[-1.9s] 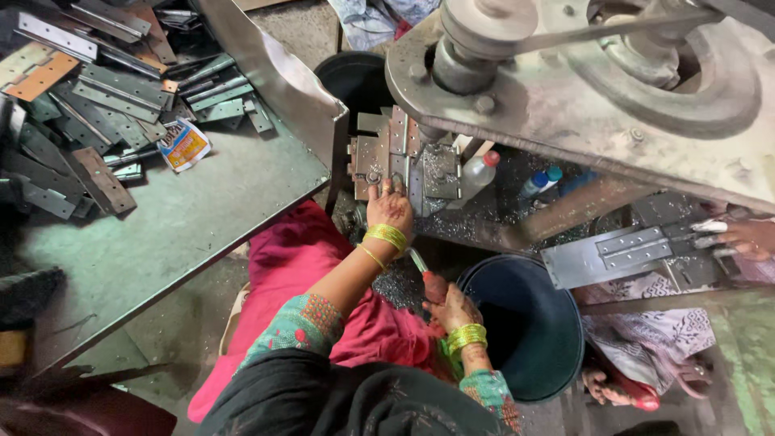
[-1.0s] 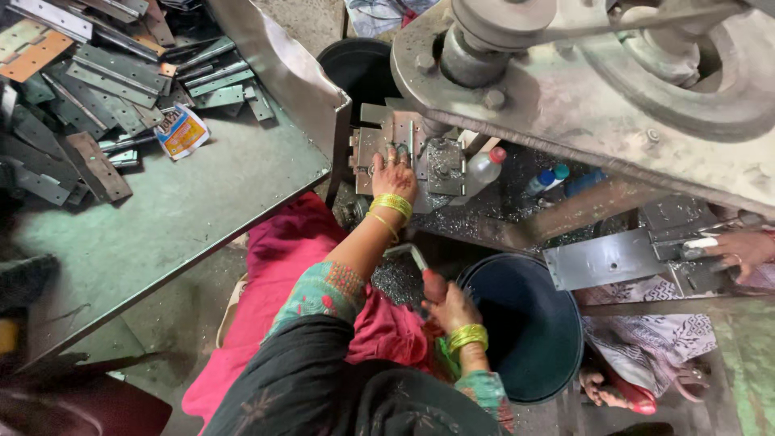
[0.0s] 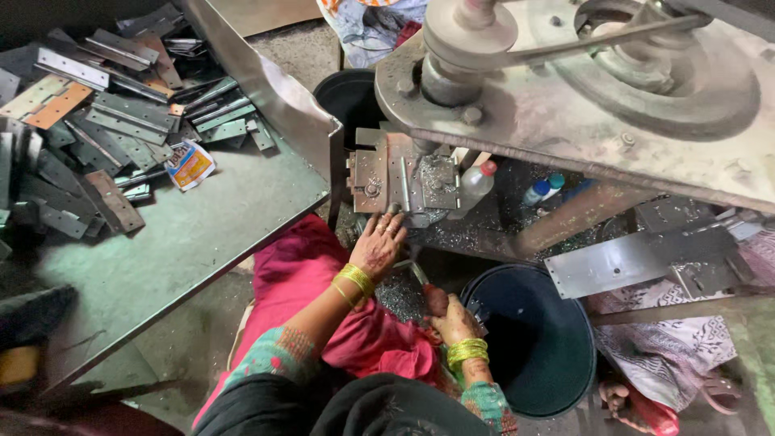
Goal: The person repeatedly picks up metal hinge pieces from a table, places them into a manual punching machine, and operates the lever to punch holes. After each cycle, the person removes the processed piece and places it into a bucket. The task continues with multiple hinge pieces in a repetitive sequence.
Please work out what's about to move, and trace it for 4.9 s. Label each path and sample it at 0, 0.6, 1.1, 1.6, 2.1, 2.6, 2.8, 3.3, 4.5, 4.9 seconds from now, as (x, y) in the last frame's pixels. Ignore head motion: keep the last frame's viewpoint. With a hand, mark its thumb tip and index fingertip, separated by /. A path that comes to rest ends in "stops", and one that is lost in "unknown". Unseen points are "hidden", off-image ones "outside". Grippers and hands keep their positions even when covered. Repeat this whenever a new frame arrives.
bent metal lever with red grip: (435, 299) (437, 291) (438, 295) (432, 309) (432, 308) (432, 308) (441, 301) (444, 294) (478, 269) (472, 273)
rust-tinted steel hinge: (403, 184) (411, 221) (408, 213) (407, 193) (404, 178) (405, 163) (403, 156) (403, 153) stops
orange and white packet: (189, 165) (189, 165) (189, 165) (189, 165) (189, 165) (189, 165) (189, 165) (189, 165) (189, 165) (177, 197)
left hand: (403, 229)/(408, 211) (409, 235)/(419, 218) (408, 223)/(407, 214) (405, 219)/(401, 201) (408, 205)/(400, 194) (406, 196)/(403, 184) (401, 183)/(396, 172) (399, 174)/(394, 154) (246, 111)/(245, 104) (276, 191)/(268, 169)
right hand: (424, 319)/(446, 301) (429, 309)/(450, 291) (429, 312)/(452, 286) (418, 320)/(437, 303) (416, 318)/(438, 300) (423, 323)/(444, 312) (430, 318)/(452, 306) (430, 312)/(450, 300) (479, 250)/(493, 243) (481, 257)/(488, 249)

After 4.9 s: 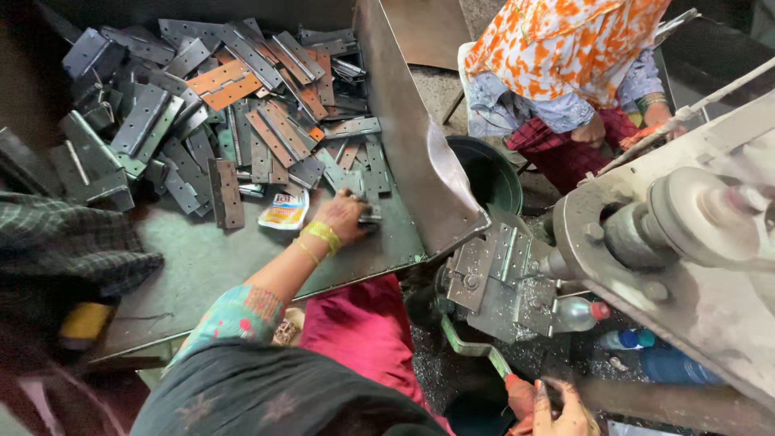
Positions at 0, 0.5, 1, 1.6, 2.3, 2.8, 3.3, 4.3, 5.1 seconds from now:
bent metal lever with red grip: (519, 396) (527, 388) (515, 397) (514, 397) (498, 403) (486, 409) (484, 405) (468, 413) (481, 409)
gray steel hinge: (378, 166) (380, 164) (373, 209) (414, 328) (488, 310) (490, 294) (496, 280) (504, 260) (505, 250)
silver steel hinge: (363, 216) (322, 238) stops
orange and white packet: (285, 210) (278, 230) stops
left hand: (367, 233)/(368, 209) (384, 162)/(375, 151) (369, 205)/(365, 202) (402, 344)/(410, 322) (475, 323)/(480, 299) (477, 316)/(474, 302) (478, 308)/(472, 303) (485, 288)/(490, 270) (492, 263)/(491, 240)
right hand: (540, 389)/(549, 383) (554, 368)/(567, 366) (533, 388)/(544, 383) (406, 373)/(422, 332) (481, 422)/(511, 390) (472, 430)/(503, 403) (470, 427)/(490, 416) (457, 418)/(487, 404) (464, 425)/(491, 412)

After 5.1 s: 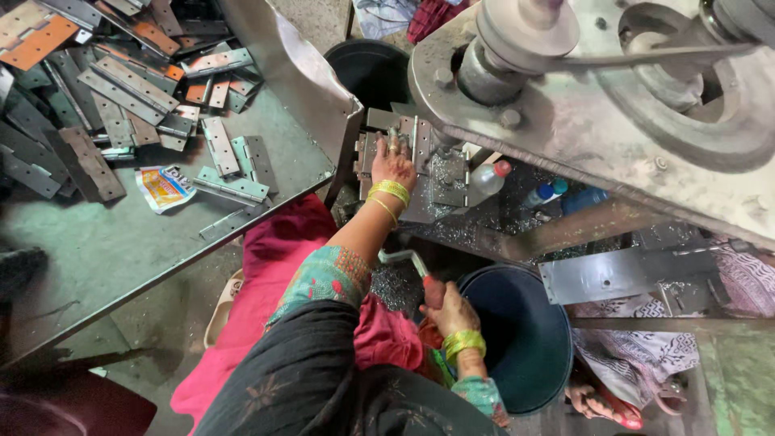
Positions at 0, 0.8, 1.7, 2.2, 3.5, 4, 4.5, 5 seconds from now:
bent metal lever with red grip: (434, 292) (430, 288) (425, 299) (431, 294) (434, 297) (435, 297) (429, 292) (420, 300)
gray steel hinge: (413, 142) (448, 188) (413, 181) (412, 162) (413, 139) stops
dark steel hinge: (253, 162) (253, 162) (253, 162) (253, 162) (251, 160) (245, 169) (411, 197) (411, 181)
narrow folded steel hinge: (220, 145) (220, 145) (220, 145) (220, 145) (214, 136) (194, 149) stops
silver steel hinge: (230, 188) (230, 188) (230, 188) (230, 188) (230, 188) (229, 210) (205, 200) (205, 200)
orange and white packet: (165, 188) (165, 188) (165, 188) (165, 188) (165, 188) (146, 188) stops
left hand: (407, 159)/(402, 138) (428, 211)/(430, 198) (408, 208)/(404, 198) (409, 189)/(404, 182) (251, 150)/(244, 121) (244, 167)/(234, 157) (414, 236)/(417, 207) (405, 204)/(405, 184)

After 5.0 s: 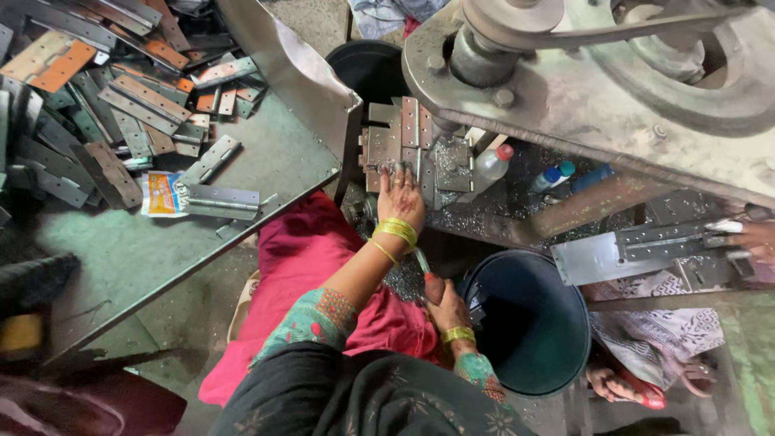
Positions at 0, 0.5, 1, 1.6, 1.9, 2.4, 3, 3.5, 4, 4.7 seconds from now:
bent metal lever with red grip: (434, 289) (435, 290) (435, 288) (443, 278) (442, 276) (444, 274) (447, 273) (445, 277) (440, 288) (439, 288)
dark steel hinge: (417, 173) (415, 157) (417, 143) (415, 142) (433, 199) (418, 194) (416, 163) (418, 146) (416, 133) (416, 132)
left hand: (413, 196)/(411, 176) (416, 185)/(411, 164) (415, 170)/(413, 157) (413, 181)/(408, 168) (428, 215)/(439, 203) (417, 213)/(413, 192) (417, 188)/(410, 179) (415, 174)/(409, 158) (414, 164)/(407, 149) (407, 179)/(407, 160)

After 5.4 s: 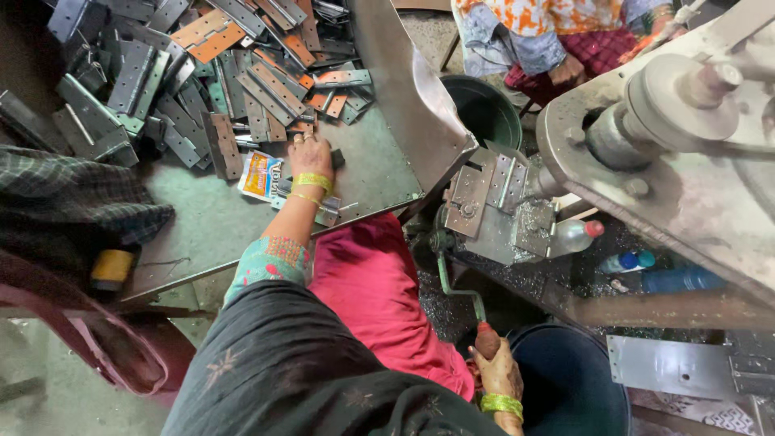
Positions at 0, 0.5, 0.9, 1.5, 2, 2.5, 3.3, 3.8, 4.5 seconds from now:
bent metal lever with red grip: (487, 340) (515, 369) (515, 369) (515, 369) (515, 369) (515, 369) (515, 369) (493, 337) (498, 331)
narrow folded steel hinge: (322, 162) (441, 248) (475, 295) (488, 298) (481, 289) (514, 274) (482, 291) (485, 266) (485, 232)
left hand: (328, 153)/(327, 147) (433, 240)/(436, 219) (470, 277)/(476, 265) (477, 284)/(477, 267) (469, 281)/(469, 262) (452, 274)/(461, 264) (478, 287)/(479, 275) (473, 250)/(469, 234) (482, 255)/(475, 233)
right hand: (466, 351)/(489, 345) (447, 303)/(479, 274) (484, 304)/(486, 281) (486, 302)/(484, 283) (481, 301)/(482, 282) (505, 282)/(521, 261) (485, 303)/(490, 286) (498, 315)/(518, 303) (481, 347)/(503, 328)

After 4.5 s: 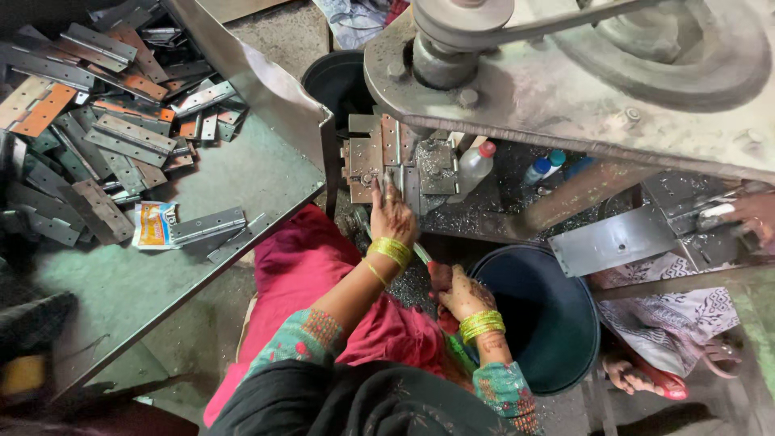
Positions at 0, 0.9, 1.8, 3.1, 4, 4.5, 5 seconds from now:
bent metal lever with red grip: (440, 276) (432, 292) (432, 293) (439, 279) (440, 278) (438, 285) (435, 288)
narrow folded steel hinge: (402, 191) (401, 180) (400, 166) (409, 207) (405, 182) (404, 178) (400, 159)
left hand: (409, 213)/(397, 196) (402, 209)/(397, 199) (402, 193)/(396, 179) (400, 224)/(406, 206) (404, 204)/(400, 184) (402, 196)/(400, 182) (402, 189)/(394, 176)
right hand: (439, 296)/(455, 271) (420, 303)/(440, 290) (421, 302)/(447, 282) (426, 293)/(451, 271) (433, 297)/(452, 288) (426, 299)/(448, 285) (423, 297)/(449, 277)

